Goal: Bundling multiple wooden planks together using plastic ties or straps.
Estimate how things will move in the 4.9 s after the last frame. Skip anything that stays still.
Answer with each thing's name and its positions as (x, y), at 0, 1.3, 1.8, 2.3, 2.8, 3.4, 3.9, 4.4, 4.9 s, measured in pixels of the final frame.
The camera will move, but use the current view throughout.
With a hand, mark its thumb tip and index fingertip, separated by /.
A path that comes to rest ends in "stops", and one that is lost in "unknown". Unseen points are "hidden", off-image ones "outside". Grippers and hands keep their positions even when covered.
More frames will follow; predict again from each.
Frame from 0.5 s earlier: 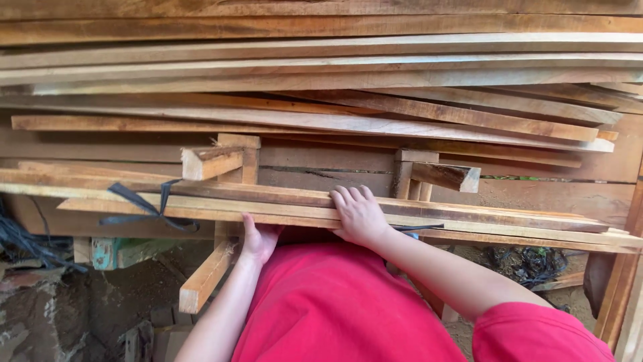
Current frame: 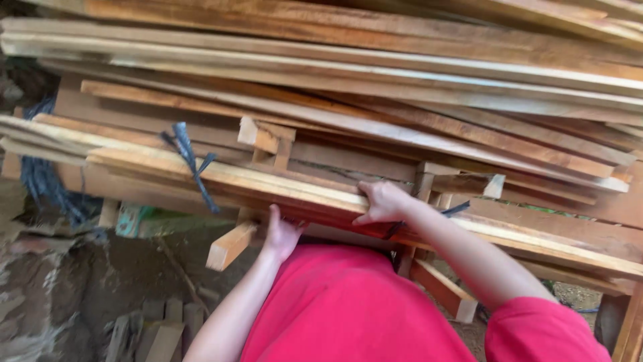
tied bundle of wooden planks: (320, 204) (311, 190) (316, 188) (321, 192) stops
left hand: (267, 197)/(290, 200) (276, 176)/(288, 181) (278, 177)/(290, 183) (275, 179)/(289, 181) (274, 181)/(284, 184) (275, 177)/(287, 180) (271, 177)/(284, 176) (252, 182)/(270, 183) (253, 176)/(272, 181)
right hand: (355, 223)/(363, 197) (275, 170)/(302, 174) (268, 174)/(302, 171) (316, 170)/(323, 155) (361, 187)/(376, 188) (364, 206)/(370, 169) (393, 228)/(378, 182) (370, 203)/(387, 193) (369, 199)/(384, 187)

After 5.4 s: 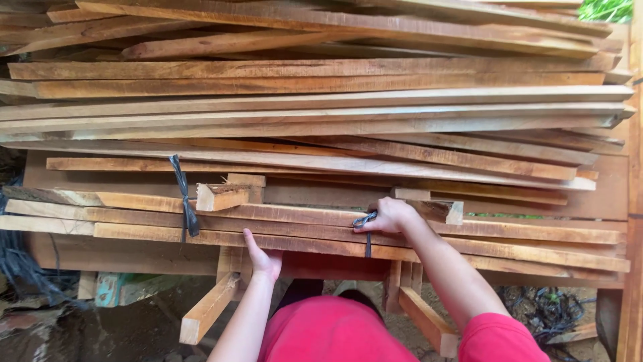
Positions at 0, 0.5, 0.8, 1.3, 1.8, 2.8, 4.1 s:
tied bundle of wooden planks: (312, 230) (324, 244) (379, 288) outside outside outside outside
left hand: (241, 227)/(258, 224) (238, 238)/(254, 232) (262, 301)/(269, 264) outside/(532, 332) outside outside outside
right hand: (356, 234)/(373, 222) (372, 247)/(388, 237) (454, 287)/(460, 263) outside outside outside outside

